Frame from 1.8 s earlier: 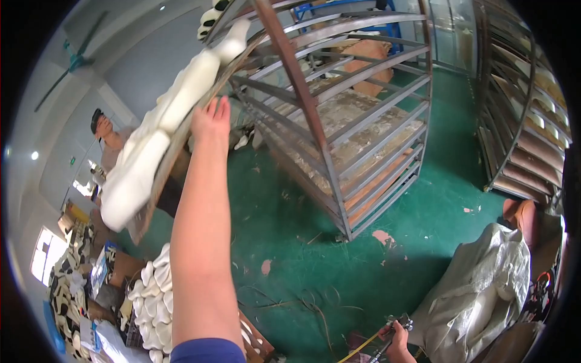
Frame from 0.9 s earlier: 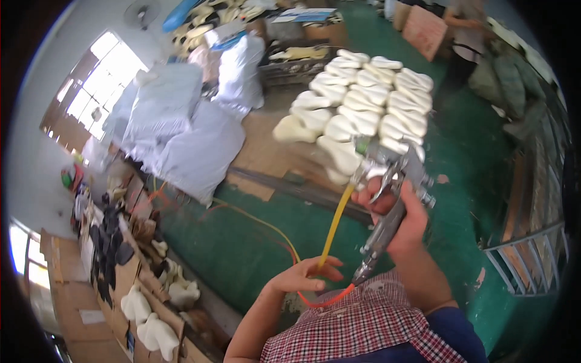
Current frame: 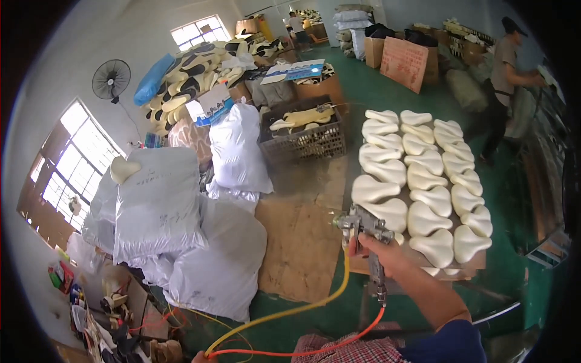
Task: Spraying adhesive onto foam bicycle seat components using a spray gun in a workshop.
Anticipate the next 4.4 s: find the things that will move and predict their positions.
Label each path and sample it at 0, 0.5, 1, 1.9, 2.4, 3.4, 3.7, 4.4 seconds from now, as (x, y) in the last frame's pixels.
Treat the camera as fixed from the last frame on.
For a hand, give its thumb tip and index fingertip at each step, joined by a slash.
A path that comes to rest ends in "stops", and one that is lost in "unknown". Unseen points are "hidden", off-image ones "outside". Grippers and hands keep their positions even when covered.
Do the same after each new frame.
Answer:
metal spray gun: (368, 229) (354, 188) (379, 120) (385, 74) (374, 77) (351, 76) (376, 81) (370, 92)
yellow and orange hoses: (268, 331) (268, 258) (303, 180) (348, 154) (346, 157) (340, 161) (342, 165) (345, 188)
left hand: (207, 347)/(208, 358) (220, 225)/(218, 223) (281, 132)/(278, 127) (329, 105)/(329, 105) (328, 108)/(327, 110) (324, 112)/(323, 114) (324, 115)/(323, 117) (320, 134)/(318, 135)
right hand: (363, 236)/(355, 240) (344, 190)/(345, 191) (371, 118)/(381, 119) (379, 74)/(390, 75) (369, 77)/(380, 79) (346, 75)/(357, 77) (369, 81)/(382, 83) (363, 91)/(376, 92)

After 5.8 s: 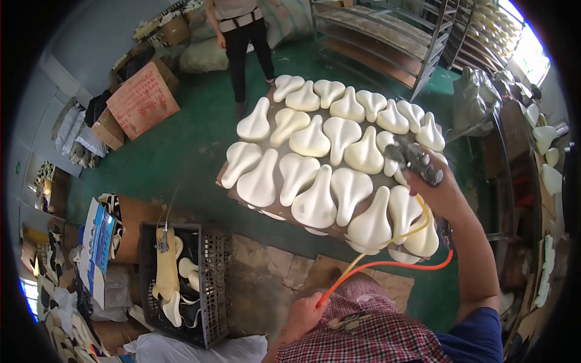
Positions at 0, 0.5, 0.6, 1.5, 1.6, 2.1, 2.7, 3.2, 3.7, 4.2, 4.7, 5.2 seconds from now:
metal spray gun: (416, 162) (400, 229) (406, 224) (456, 197) (459, 202) (462, 189) (431, 295) (448, 283) (493, 205) (488, 249) (467, 300) (506, 238)
yellow and orange hoses: (361, 263) (356, 280) (362, 286) (377, 286) (382, 282) (383, 282) (371, 321) (386, 315) (423, 289) (421, 299) (411, 324) (435, 304)
left hand: (328, 302)/(319, 304) (332, 309)/(327, 311) (331, 317)/(327, 317) (345, 322)/(341, 323) (350, 318)/(345, 320) (351, 316)/(346, 317) (342, 347)/(336, 346) (364, 343)/(356, 341) (396, 324)/(387, 324) (394, 335)/(384, 334) (380, 357)/(373, 354) (408, 338)/(399, 338)
right hand: (404, 185)/(404, 159) (398, 241)/(395, 209) (397, 240)/(395, 209) (442, 213)/(444, 184) (447, 216)/(447, 188) (450, 203)/(450, 177) (422, 310)/(424, 280) (439, 300)/(440, 270) (486, 217)/(485, 195) (481, 263)/(480, 238) (462, 313)/(465, 285) (498, 252)/(498, 229)

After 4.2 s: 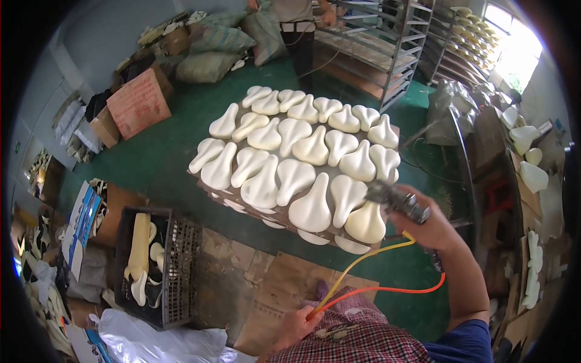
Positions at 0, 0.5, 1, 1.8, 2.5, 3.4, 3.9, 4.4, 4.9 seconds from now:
metal spray gun: (399, 201) (376, 256) (432, 196) (445, 189) (433, 279) (468, 201) (474, 203) (457, 268) (472, 249)
yellow and orange hoses: (354, 280) (346, 308) (371, 287) (396, 273) (375, 326) (404, 293) (410, 290) (397, 319) (401, 319)
left hand: (322, 315)/(314, 314) (310, 340)/(305, 337) (340, 321)/(331, 322) (373, 304)/(363, 308) (350, 352)/(342, 351) (385, 325)/(376, 323) (392, 319)/(383, 318) (373, 348)/(364, 346) (372, 348)/(364, 344)
right hand: (391, 216)/(389, 191) (370, 271)/(369, 238) (421, 211)/(420, 188) (442, 197)/(437, 177) (423, 293)/(422, 265) (463, 209)/(460, 190) (467, 216)/(464, 196) (452, 278)/(451, 254) (464, 263)/(462, 242)

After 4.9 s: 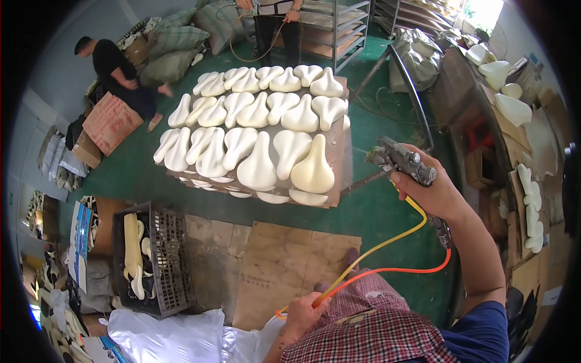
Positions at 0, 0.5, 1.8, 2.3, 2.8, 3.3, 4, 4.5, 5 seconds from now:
metal spray gun: (403, 162) (432, 105) (437, 206) (452, 143) (499, 102) (477, 49) (417, 31) (419, 36) (393, 24)
yellow and orange hoses: (361, 267) (393, 231) (389, 271) (427, 227) (465, 165) (431, 100) (425, 76) (423, 80) (395, 61)
left hand: (330, 301)/(323, 297) (369, 264)/(362, 262) (369, 302)/(362, 298) (411, 254)/(404, 253) (436, 145)/(434, 145) (336, 139)/(338, 141) (384, 164)/(378, 169) (362, 148)/(359, 152) (340, 172)/(339, 177)
right hand: (393, 180)/(388, 156) (424, 112)/(418, 101) (434, 221)/(426, 195) (453, 160)/(441, 141) (511, 106)/(494, 100) (483, 51)/(473, 49) (422, 26)/(418, 35) (424, 32)/(421, 39) (395, 24)/(393, 29)

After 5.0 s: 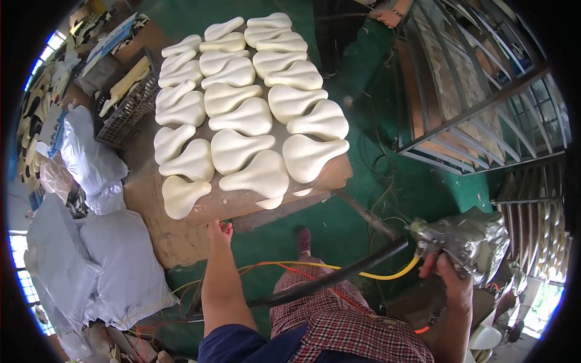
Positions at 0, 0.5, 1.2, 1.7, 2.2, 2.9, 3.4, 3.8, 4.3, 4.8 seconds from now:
metal spray gun: (445, 250) (415, 216) (432, 213) (455, 199) (470, 214) (468, 224) (464, 229) (446, 249) hidden (94, 204)
yellow and orange hoses: (322, 274) (292, 242) (385, 262) (406, 262) (422, 243) (426, 242) (429, 245) (405, 293) (196, 346) (132, 300)
wooden board of foam bicycle seats: (238, 109) (239, 110) (255, 95) (247, 90) (265, 81) outside outside outside stops
left hand: (216, 219)/(216, 219) (226, 209)/(232, 210) (206, 207)/(222, 199) (200, 189)/(219, 177) (236, 167)/(245, 163) (402, 21)/(409, 18) (464, 37)/(457, 37) (463, 152)/(441, 133) (192, 359)/(213, 348) (104, 325)/(113, 331)
right hand: (445, 256)/(434, 252) (427, 218)/(412, 215) (418, 220)/(409, 220) (452, 201)/(442, 201) (472, 213)/(465, 209) (470, 223)/(466, 220) (465, 231)/(460, 228) (454, 263)/(429, 237) unknown

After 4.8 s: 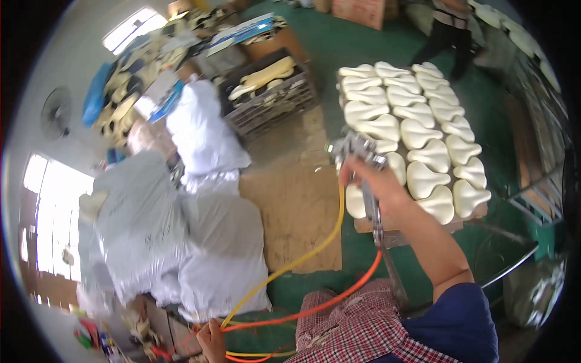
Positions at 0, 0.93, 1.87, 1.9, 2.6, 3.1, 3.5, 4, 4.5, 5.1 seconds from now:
metal spray gun: (360, 156) (357, 66) (345, 33) (346, 33) (371, 38) (384, 49) (344, 51) (325, 58) (388, 73) (347, 79)
yellow and orange hoses: (281, 295) (291, 90) (296, 79) (296, 79) (320, 87) (316, 98) (299, 109) (292, 118) (317, 135) (305, 147)
left hand: (212, 319)/(222, 329) (274, 81)/(267, 86) (288, 70)/(285, 76) (289, 71)/(285, 76) (305, 80)/(299, 84) (303, 89)/(297, 93) (284, 101)/(279, 106) (272, 111)/(268, 117) (294, 124)/(290, 129) (285, 137)/(281, 142)
right hand: (351, 158)/(345, 165) (347, 65)/(358, 64) (334, 35)/(348, 37) (336, 34)/(350, 36) (362, 37)/(376, 39) (372, 47)/(386, 50) (335, 51)/(349, 51) (316, 60)/(331, 57) (378, 71)/(394, 72) (339, 79)/(354, 78)

